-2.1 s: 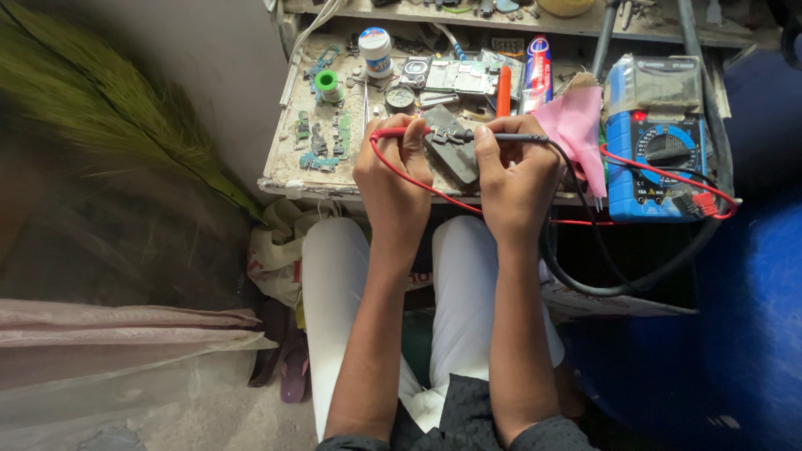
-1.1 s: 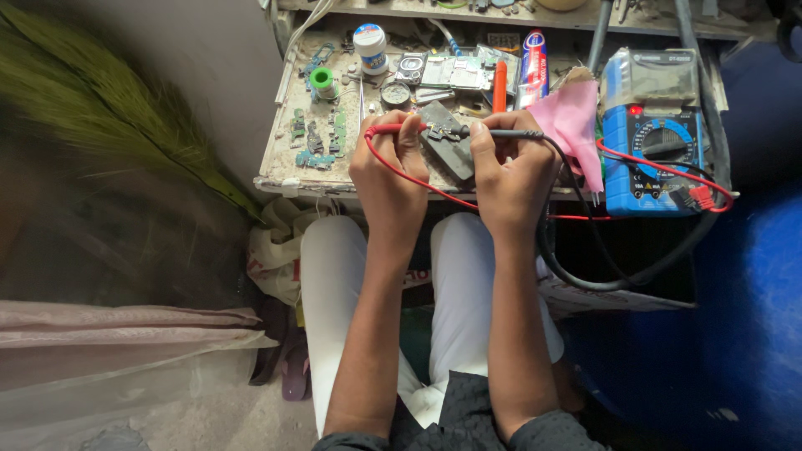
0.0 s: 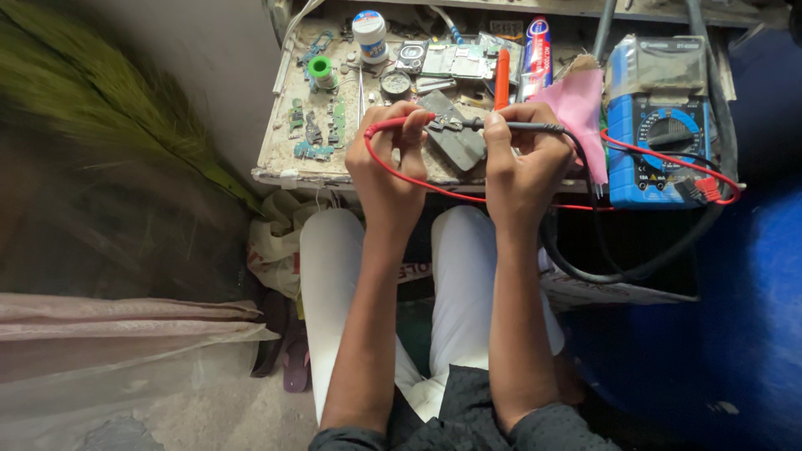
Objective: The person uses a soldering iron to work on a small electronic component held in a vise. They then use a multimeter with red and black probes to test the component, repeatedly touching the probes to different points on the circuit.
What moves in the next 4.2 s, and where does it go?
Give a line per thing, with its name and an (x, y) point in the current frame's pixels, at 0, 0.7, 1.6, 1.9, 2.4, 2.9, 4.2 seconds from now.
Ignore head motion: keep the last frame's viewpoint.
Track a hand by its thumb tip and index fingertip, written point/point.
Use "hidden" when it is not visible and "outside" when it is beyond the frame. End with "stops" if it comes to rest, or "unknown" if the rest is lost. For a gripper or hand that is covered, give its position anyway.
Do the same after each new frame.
left hand: (421, 115)/(421, 112) (435, 117)/(427, 121) (434, 115)/(426, 119) (433, 114)/(424, 119) (431, 114)/(424, 122) (430, 115)/(424, 117) (438, 115)/(428, 118)

